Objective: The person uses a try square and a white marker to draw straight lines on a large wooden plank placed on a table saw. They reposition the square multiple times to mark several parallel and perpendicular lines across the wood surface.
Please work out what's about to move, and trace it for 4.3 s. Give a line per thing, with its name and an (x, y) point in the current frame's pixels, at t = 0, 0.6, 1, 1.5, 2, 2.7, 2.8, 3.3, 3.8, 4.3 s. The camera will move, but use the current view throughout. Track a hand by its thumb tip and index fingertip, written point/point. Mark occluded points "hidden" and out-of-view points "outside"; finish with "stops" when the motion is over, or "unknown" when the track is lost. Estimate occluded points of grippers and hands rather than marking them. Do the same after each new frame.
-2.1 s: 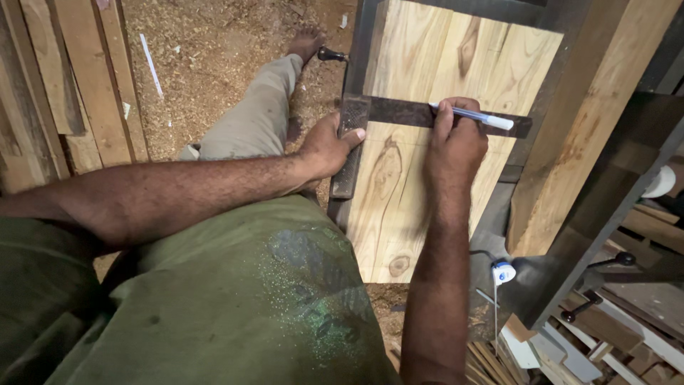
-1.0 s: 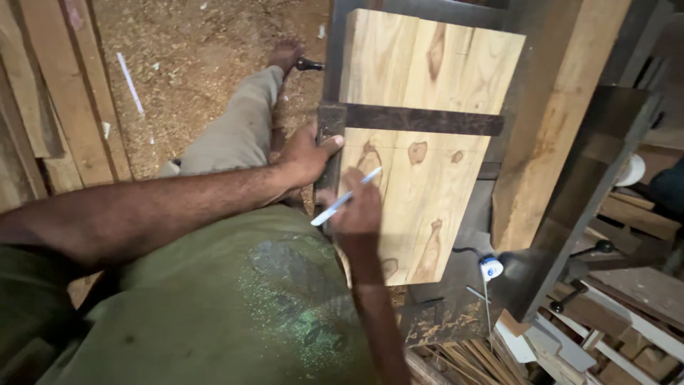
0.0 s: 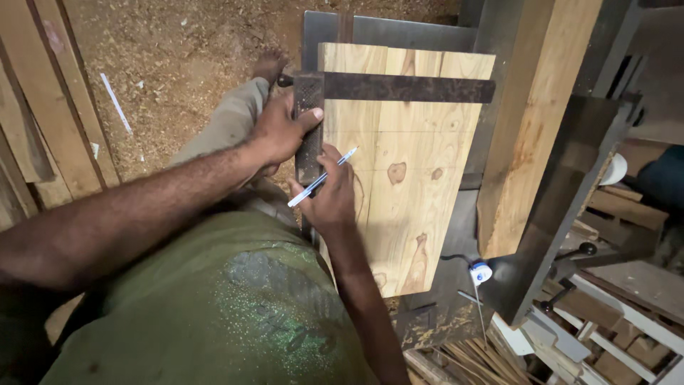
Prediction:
white and blue marker pen: (322, 178) (322, 180) (321, 179) (322, 179) (327, 176) (438, 102) (436, 86) (432, 75) (478, 88) (496, 87)
right hand: (290, 181)/(322, 153) (292, 179)/(321, 158) (290, 181)/(322, 159) (290, 178)/(324, 158) (293, 177)/(326, 154) (416, 87)/(409, 82) (411, 73)/(401, 74) (404, 64)/(401, 67) (457, 67)/(447, 70) (473, 74)/(462, 78)

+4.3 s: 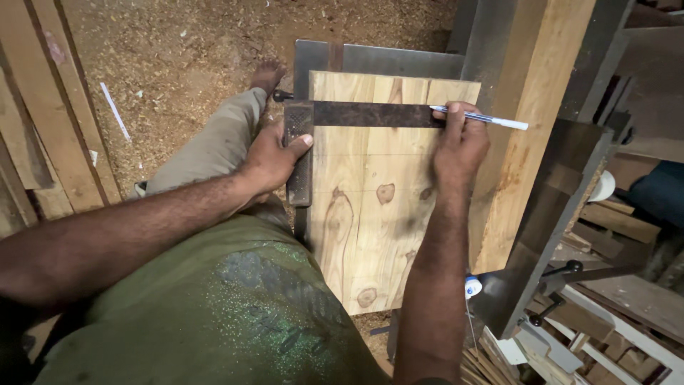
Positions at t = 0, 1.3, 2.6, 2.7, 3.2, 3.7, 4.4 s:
white and blue marker pen: (479, 118) (476, 119) (470, 118) (470, 118) (476, 119) (414, 111) (409, 111)
right hand: (457, 105)/(447, 107) (454, 104)/(447, 107) (448, 104)/(442, 107) (447, 103)/(441, 107) (453, 103)/(450, 106) (387, 99)/(383, 99) (383, 100)/(381, 102)

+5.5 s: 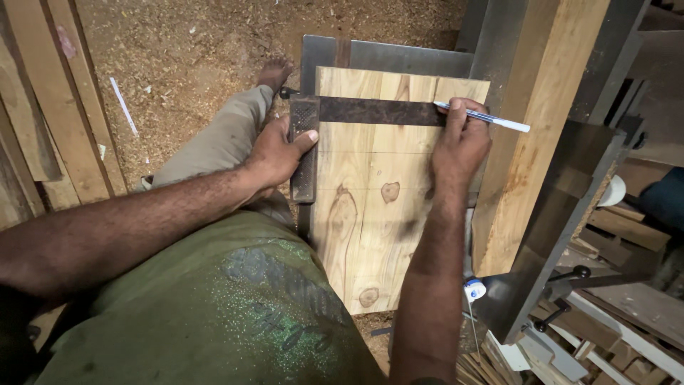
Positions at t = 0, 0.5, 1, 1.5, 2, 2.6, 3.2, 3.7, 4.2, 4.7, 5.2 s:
dark metal try square: (344, 110) (345, 108) (387, 188) (439, 254) (438, 245) (408, 29) (407, 17) outside outside outside outside
white and blue marker pen: (482, 117) (500, 128) (520, 319) outside outside (309, 357) (302, 328) (307, 332) (324, 224) (325, 217) (362, 226)
left hand: (316, 133)/(316, 128) (316, 132)/(318, 129) (352, 199)/(361, 179) (414, 271)/(411, 261) (432, 263)/(421, 238) (409, 72)/(401, 8) (418, 23)/(418, 10) (396, 32)/(400, 18) outside outside outside
right hand: (457, 100)/(452, 102) (481, 108)/(474, 109) (542, 316)/(550, 299) outside outside (322, 333)/(325, 326) (319, 305)/(322, 308) (321, 310)/(324, 310) (327, 195)/(334, 195) (330, 188)/(337, 189) (362, 195)/(364, 195)

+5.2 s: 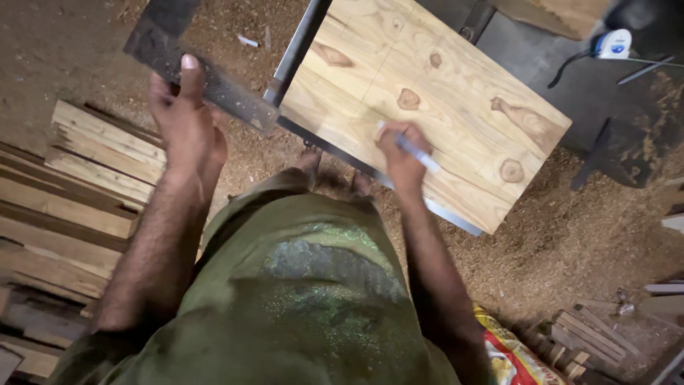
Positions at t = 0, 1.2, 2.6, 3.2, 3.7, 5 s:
dark metal try square: (176, 56) (209, 25) outside outside outside outside
white and blue marker pen: (411, 149) (472, 68) (554, 153) (496, 290) (446, 316) (663, 88)
left hand: (192, 65)/(189, 65) (220, 52)/(218, 52) (272, 40)/(269, 40) outside outside (342, 125)/(339, 113)
right hand: (385, 134)/(385, 133) (451, 49)/(454, 49) (540, 130)/(546, 128) (497, 267)/(495, 274) (450, 292)/(449, 296) (611, 44)/(632, 36)

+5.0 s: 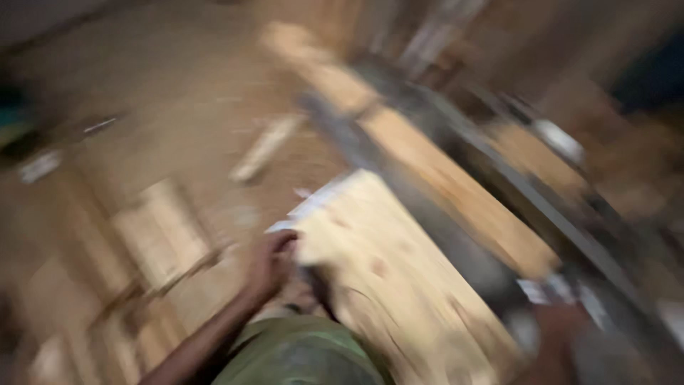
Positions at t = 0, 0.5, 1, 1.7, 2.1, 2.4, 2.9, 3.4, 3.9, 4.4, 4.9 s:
white and blue marker pen: (586, 306) (505, 337) (396, 380) outside outside outside outside outside outside stops
blue and white tape measure: (543, 289) (484, 311) (401, 343) (292, 259) (285, 239) (282, 231) (281, 232) (282, 232) (277, 234) (279, 236) (278, 240)
left hand: (294, 243)/(297, 235) (312, 265)/(314, 256) (396, 318)/(400, 338) (302, 270)/(301, 264) (295, 250)/(294, 244) (290, 245)/(290, 239) (288, 243)/(287, 237) (287, 242)/(287, 235) stops

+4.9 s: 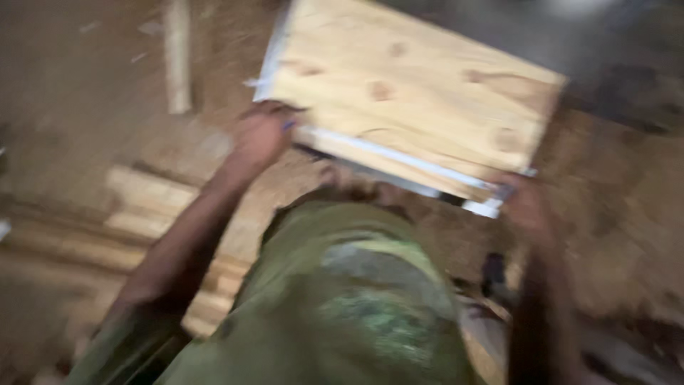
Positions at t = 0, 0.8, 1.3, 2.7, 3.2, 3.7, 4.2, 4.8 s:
white and blue marker pen: (507, 192) (579, 180) outside outside (651, 123) (573, 168) (556, 218) (499, 200)
blue and white tape measure: (289, 126) (421, 144) (580, 103) (575, 31) (588, 32) (588, 32) (588, 32) hidden
left hand: (293, 124)/(292, 114) (443, 155)/(428, 136) (395, 169)/(379, 147) (402, 166)/(385, 145) (398, 166)/(400, 160) (348, 151)/(347, 140) (285, 108)/(279, 95) (300, 108)/(289, 99)
right hand: (493, 196)/(487, 182) (567, 155)/(565, 150) outside outside (659, 114)/(658, 122) (576, 161)/(573, 166) (546, 211)/(544, 208) (494, 189)/(496, 192)

